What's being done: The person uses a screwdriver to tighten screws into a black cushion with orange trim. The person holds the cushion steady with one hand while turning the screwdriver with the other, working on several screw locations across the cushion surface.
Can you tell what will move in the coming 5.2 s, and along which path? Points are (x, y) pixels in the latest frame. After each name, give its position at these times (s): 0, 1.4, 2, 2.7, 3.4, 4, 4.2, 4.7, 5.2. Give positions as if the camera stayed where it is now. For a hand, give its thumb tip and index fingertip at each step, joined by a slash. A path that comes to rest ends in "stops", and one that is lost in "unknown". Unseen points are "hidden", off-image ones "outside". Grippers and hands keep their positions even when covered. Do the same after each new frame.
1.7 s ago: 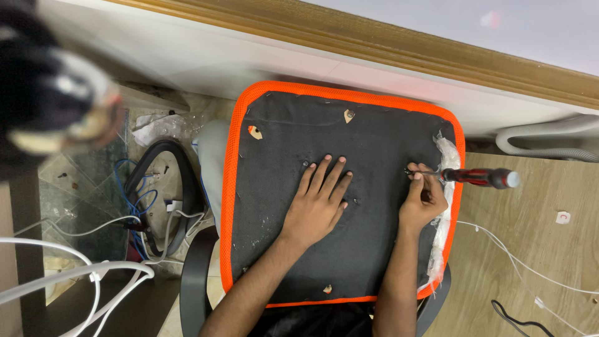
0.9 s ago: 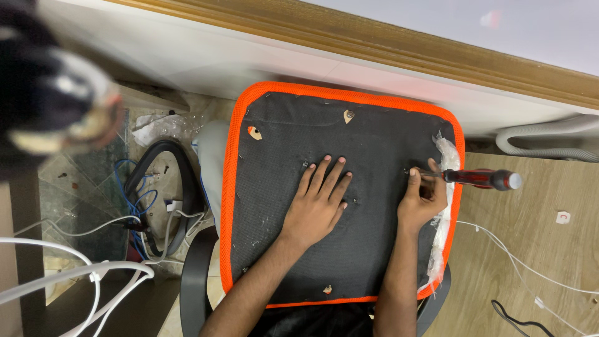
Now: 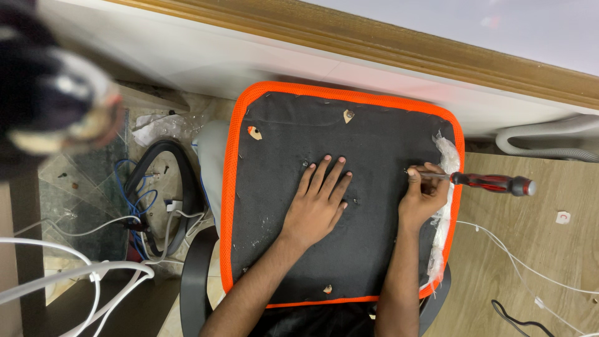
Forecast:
red and black screwdriver: (471, 180) (466, 178) (467, 176) (466, 183) (452, 163) (455, 177) (465, 183) (459, 184) (471, 182)
right hand: (412, 166)/(426, 165) (420, 171)/(417, 167) (416, 167)/(422, 168) (414, 169)/(424, 171) (419, 172)/(421, 166) (415, 170)/(423, 169) (418, 170)/(422, 170) (411, 168)/(421, 172) (430, 170)/(433, 161)

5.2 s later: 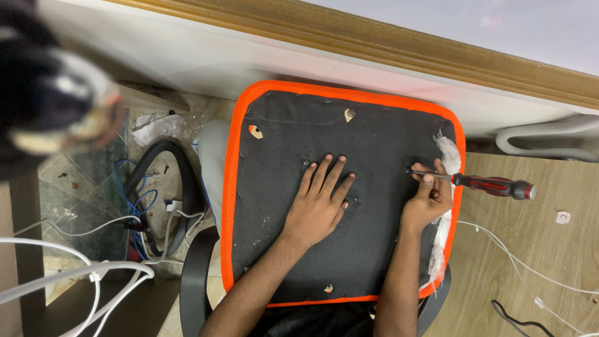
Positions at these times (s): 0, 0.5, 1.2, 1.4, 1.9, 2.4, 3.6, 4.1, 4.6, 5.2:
red and black screwdriver: (472, 182) (467, 183) (471, 186) (470, 182) (474, 181) (479, 183) (463, 178) (466, 177) (462, 165) (456, 178)
left hand: (349, 202)/(350, 175) (348, 203)/(350, 176) (347, 203)/(349, 176) (347, 201)/(348, 174) (344, 193)/(322, 153) (349, 195)/(330, 155) (344, 197)/(328, 161) (339, 196)/(320, 161) stops
right hand: (430, 170)/(434, 161) (417, 170)/(427, 174) (424, 171)/(426, 168) (418, 169)/(422, 171) (422, 170)/(427, 169) (430, 173)/(432, 171) (414, 170)/(417, 171) (416, 169)/(414, 168) (409, 164)/(420, 163) (407, 164)/(417, 168)

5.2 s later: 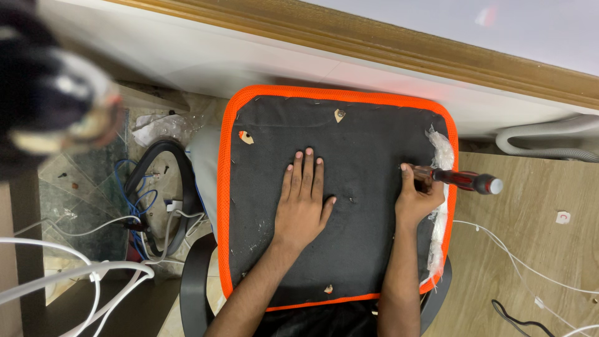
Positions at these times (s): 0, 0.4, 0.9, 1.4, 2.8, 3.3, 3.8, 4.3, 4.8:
red and black screwdriver: (453, 178) (461, 184) (469, 186) (407, 209) (291, 270) (265, 283) (265, 279) (270, 284) (263, 298)
black cushion with orange trim: (335, 195) (337, 195) (344, 195) (352, 194) (359, 198) stops
small dark screw: (401, 168) (402, 169) (409, 173) (422, 186) stops
left hand: (335, 195)/(316, 161) (336, 196)/(318, 161) (329, 229)/(327, 185) (265, 266)/(278, 240) (261, 261)/(250, 260) (255, 259)/(246, 258) (256, 262)/(253, 256) stops
right hand: (405, 164)/(414, 168) (412, 166)/(415, 168) (419, 169)/(419, 175) (356, 216)/(359, 211) (259, 264)/(261, 262) (255, 269)/(255, 262) (260, 263)/(256, 259) (258, 266)/(254, 259) (251, 272)/(251, 267)

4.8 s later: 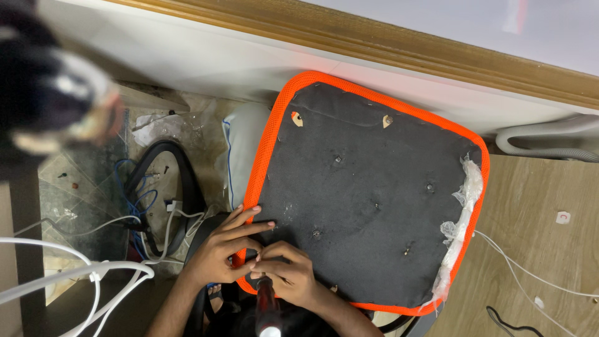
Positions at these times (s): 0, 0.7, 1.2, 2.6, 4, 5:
red and black screwdriver: (266, 297) (274, 287) (281, 273) (289, 252) (321, 163) (318, 163)
left hand: (257, 262)/(257, 255) (246, 227)/(272, 206) (317, 190)/(320, 139) (317, 190)/(318, 139) (297, 168)/(317, 149) (291, 171)/(311, 151)
right hand: (254, 271)/(254, 265) (262, 267)/(258, 268) (256, 271)/(257, 264) (268, 262)/(258, 256) (251, 266)/(259, 254) (258, 277)/(255, 265)

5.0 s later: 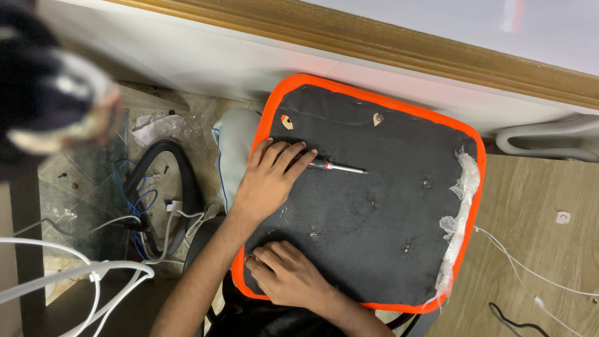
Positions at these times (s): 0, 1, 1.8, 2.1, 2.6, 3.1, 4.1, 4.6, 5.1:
red and black screwdriver: (318, 163) (305, 165) (264, 137) (266, 136) (272, 139) (284, 146) stops
left hand: (291, 171)/(311, 151) (282, 175)/(295, 147) (250, 160)/(233, 131) (252, 159)/(242, 131) (259, 162)/(251, 135) (269, 168)/(266, 143) (269, 169)/(270, 149) (270, 169)/(270, 150) (273, 169)/(266, 138)
right hand: (258, 276)/(255, 264) (254, 284)/(249, 275) (248, 277)/(253, 263) (251, 280)/(250, 273) (253, 275)/(253, 270) (248, 276)/(253, 263) (254, 281)/(250, 270) (252, 285)/(251, 280) (254, 284)/(249, 276)

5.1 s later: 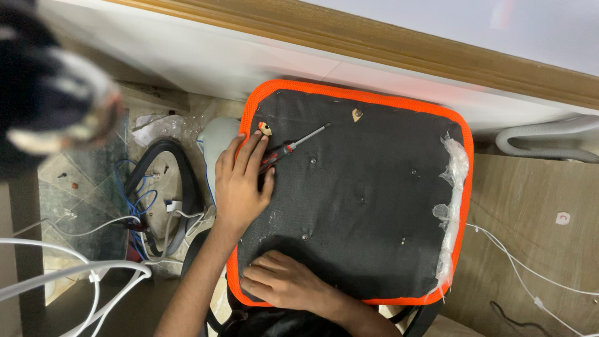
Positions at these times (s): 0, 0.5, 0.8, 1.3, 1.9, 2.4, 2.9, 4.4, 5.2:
red and black screwdriver: (284, 151) (290, 143) (292, 133) (293, 136) (293, 138) (274, 124) (261, 128) (259, 139) (337, 161)
black cushion with orange trim: (348, 194) (349, 194) (349, 194) (350, 195) (351, 196) (353, 197) (358, 204) stops
small dark screw: hidden (336, 181) (379, 162) (369, 174) (373, 178) (367, 175) (302, 155) (270, 140) (270, 140)
left hand: (271, 170)/(264, 139) (280, 162)/(271, 140) (287, 154)/(275, 134) (286, 162)/(273, 139) (285, 163)/(273, 141) (271, 150)/(255, 129) (260, 153)/(248, 135) (257, 165)/(242, 143) (271, 167)/(262, 132)
right hand: (253, 285)/(248, 277) (341, 185)/(342, 179) (378, 164)/(378, 157) (372, 176)/(370, 170) (374, 181)/(377, 178) (367, 178)/(374, 174) (303, 157)/(309, 155) (282, 143)/(285, 136) (307, 145)/(302, 144)

